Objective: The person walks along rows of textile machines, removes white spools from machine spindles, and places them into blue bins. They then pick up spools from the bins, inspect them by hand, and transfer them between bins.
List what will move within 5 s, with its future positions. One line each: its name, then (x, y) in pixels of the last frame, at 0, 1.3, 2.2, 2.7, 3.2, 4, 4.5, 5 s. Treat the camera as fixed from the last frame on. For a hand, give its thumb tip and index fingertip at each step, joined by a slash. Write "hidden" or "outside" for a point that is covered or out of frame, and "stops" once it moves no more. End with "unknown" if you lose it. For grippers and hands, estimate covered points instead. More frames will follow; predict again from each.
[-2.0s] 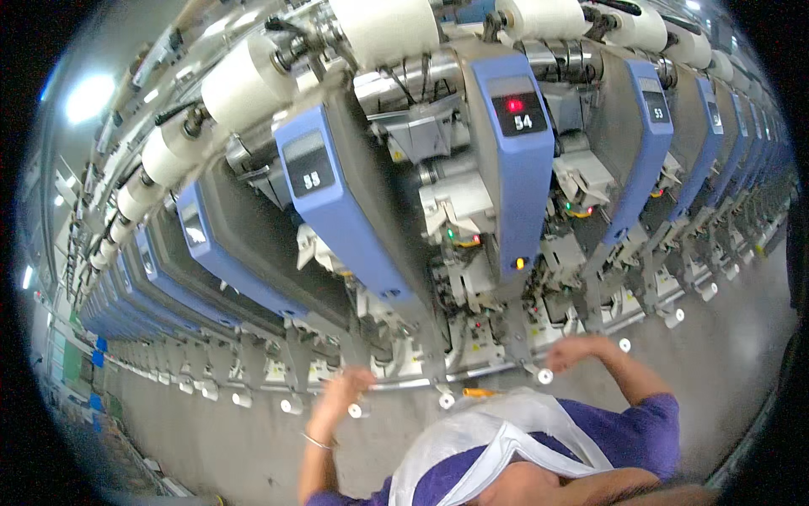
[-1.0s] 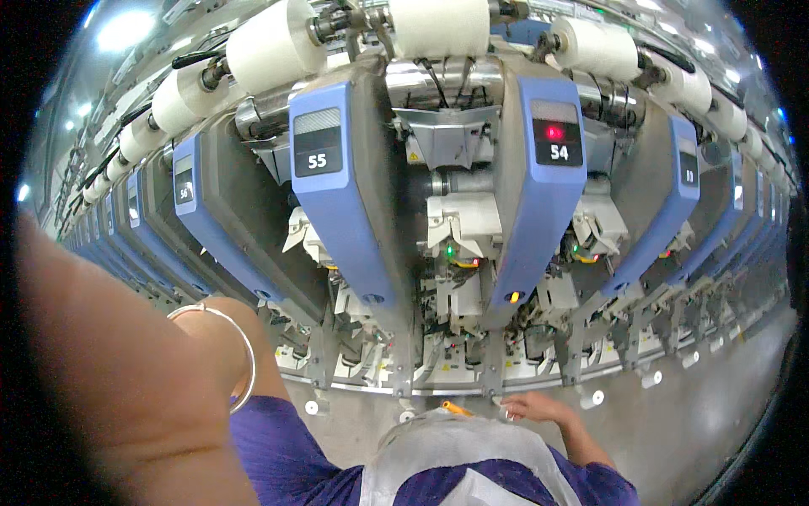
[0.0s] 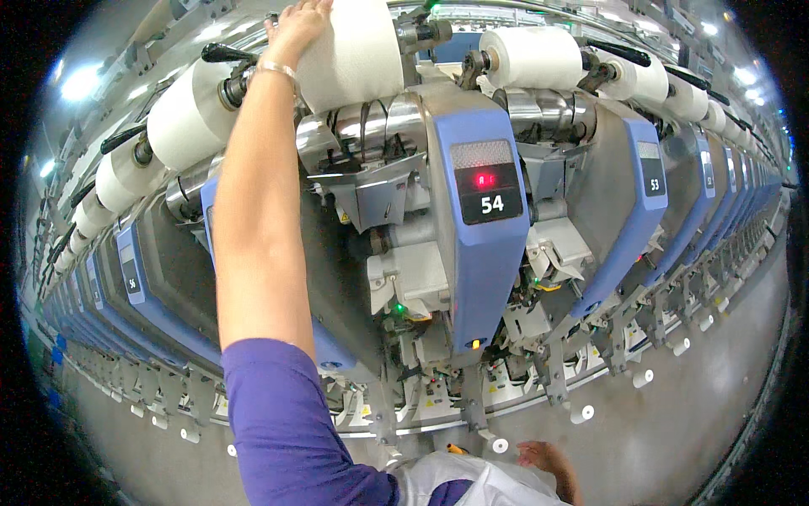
left hand: (327, 2)/outside (408, 126)/(414, 98) (405, 87)/(409, 57) (344, 74)/(330, 44) (331, 33)/(321, 30) (332, 45)/(314, 35) (361, 92)/(360, 97) (431, 367)/(427, 364)
right hand: (521, 456)/(517, 450) (531, 472)/(534, 463) (523, 480)/(526, 473) (526, 478)/(529, 471) (525, 470)/(526, 464) (526, 468)/(529, 459) (524, 467)/(524, 460) (486, 358)/(488, 351)

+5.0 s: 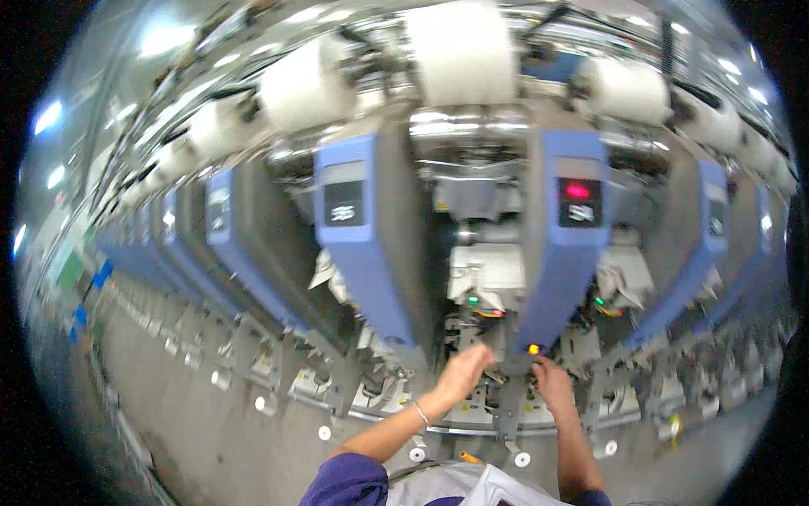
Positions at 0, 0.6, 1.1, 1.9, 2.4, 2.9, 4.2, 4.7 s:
left hand: (489, 360)/(486, 356) (336, 495)/(335, 496) outside outside unknown
right hand: (537, 366)/(540, 362) (551, 328)/(552, 333) (368, 371)/(376, 379) (170, 467)/(174, 469) (198, 422)/(202, 423) (124, 441)/(126, 443) (142, 452)/(144, 451) (154, 441)/(154, 437)

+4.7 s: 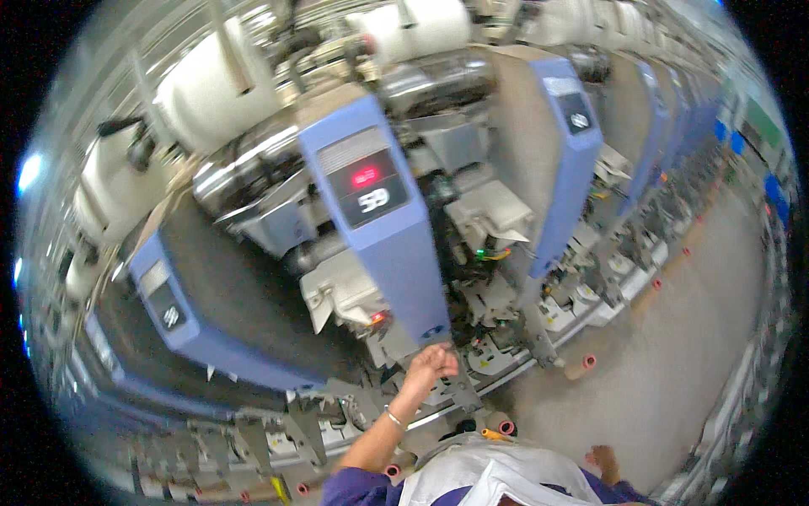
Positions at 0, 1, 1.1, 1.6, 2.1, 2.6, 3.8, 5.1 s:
red-tipped cardboard cone: (683, 256) (683, 256) (683, 256) (683, 256) (676, 260) (681, 253) (688, 210) (641, 202)
left hand: (439, 353)/(442, 349) (479, 312)/(483, 317) (523, 306)/(526, 310) (614, 262)/(617, 265) (614, 273)/(620, 273) (644, 256)/(645, 255) (684, 225)/(682, 232) (638, 209)/(628, 215)
right hand: (585, 456)/(592, 452) (651, 445)/(648, 446) (659, 419)/(656, 420) (684, 330)/(681, 330) (670, 270)/(665, 270) (676, 270)/(674, 270) (689, 203)/(683, 214) (641, 236)/(642, 242)

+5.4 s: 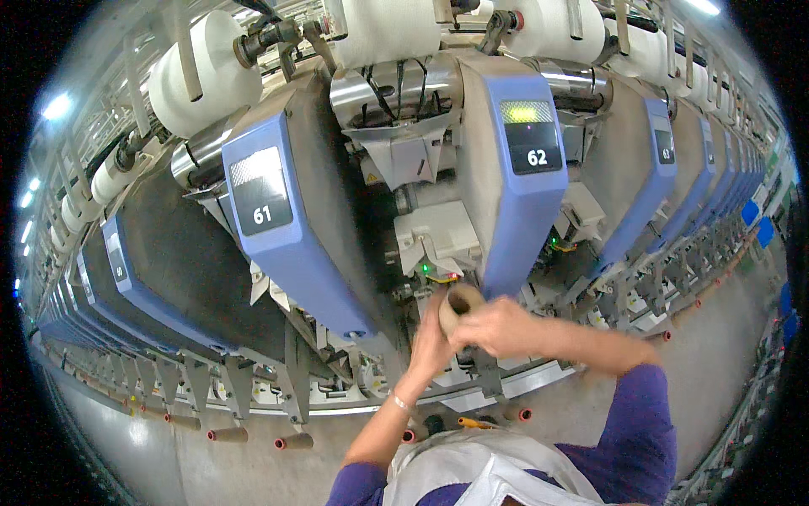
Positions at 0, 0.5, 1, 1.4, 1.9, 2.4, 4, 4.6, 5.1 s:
red-tipped cardboard cone: (460, 310) (444, 281) (388, 126) (374, 45) (378, 30) (376, 40) (391, 45) stops
large white yarn spool: (386, 28) (386, 28) (386, 28) (369, 4) (352, 19) stops
spool cradle arm with black handle: (458, 6) (458, 6) outside (466, 1) outside (469, 17) hidden (493, 21) (493, 21)
left hand: (470, 337)/(441, 294) (458, 311)/(427, 260) (405, 145)/(397, 90) (395, 40)/(393, 12) (405, 40)/(399, 10) (426, 55)/(413, 40) (332, 424)/(331, 419) (317, 419)/(315, 415) (320, 431)/(316, 428)
right hand: (472, 337)/(463, 335) (484, 192)/(473, 178) outside outside outside outside (434, 411)/(433, 405) (464, 349)/(466, 346) (349, 66)/(360, 62)

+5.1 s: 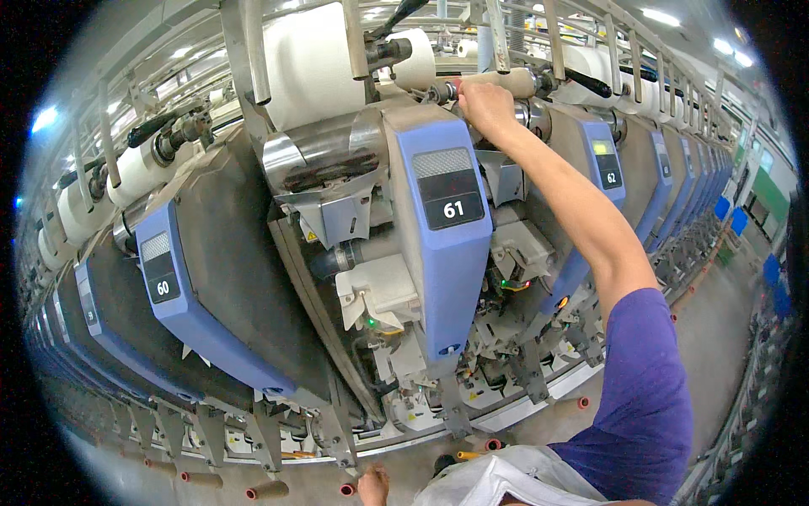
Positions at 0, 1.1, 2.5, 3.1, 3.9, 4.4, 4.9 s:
left hand: (385, 468)/(379, 467) (409, 441)/(406, 437) (423, 408)/(422, 403) (414, 91)/(408, 84) (396, 64)/(397, 64) (416, 79)/(405, 75) (407, 82)/(402, 79)
right hand: (462, 95)/(466, 94) (490, 109)/(489, 107) (566, 299)/(568, 302) (543, 318)/(544, 319) (559, 327)/(560, 327) (621, 376)/(620, 380) (617, 422)/(615, 425)

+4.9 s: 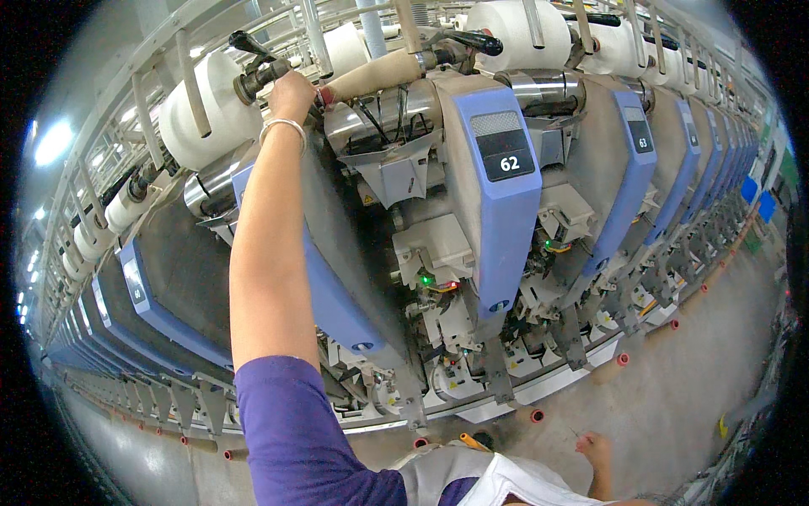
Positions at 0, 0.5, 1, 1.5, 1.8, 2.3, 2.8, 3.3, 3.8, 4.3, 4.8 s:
left hand: (310, 90)/(307, 88) (296, 60)/(303, 64) (267, 335)/(266, 343) (497, 429)/(491, 432) (549, 448)/(553, 446) (605, 420)/(599, 420) (665, 387)/(657, 389) (738, 372)/(733, 369) (706, 366)/(702, 368) (743, 311)/(742, 313) (753, 301)/(752, 302)
right hand: (583, 441)/(581, 444) (586, 442)/(585, 446) (578, 438)/(577, 442) outside outside outside outside (718, 471)/(714, 472) (767, 386)/(766, 386) (772, 353)/(771, 350) (778, 324)/(775, 324)

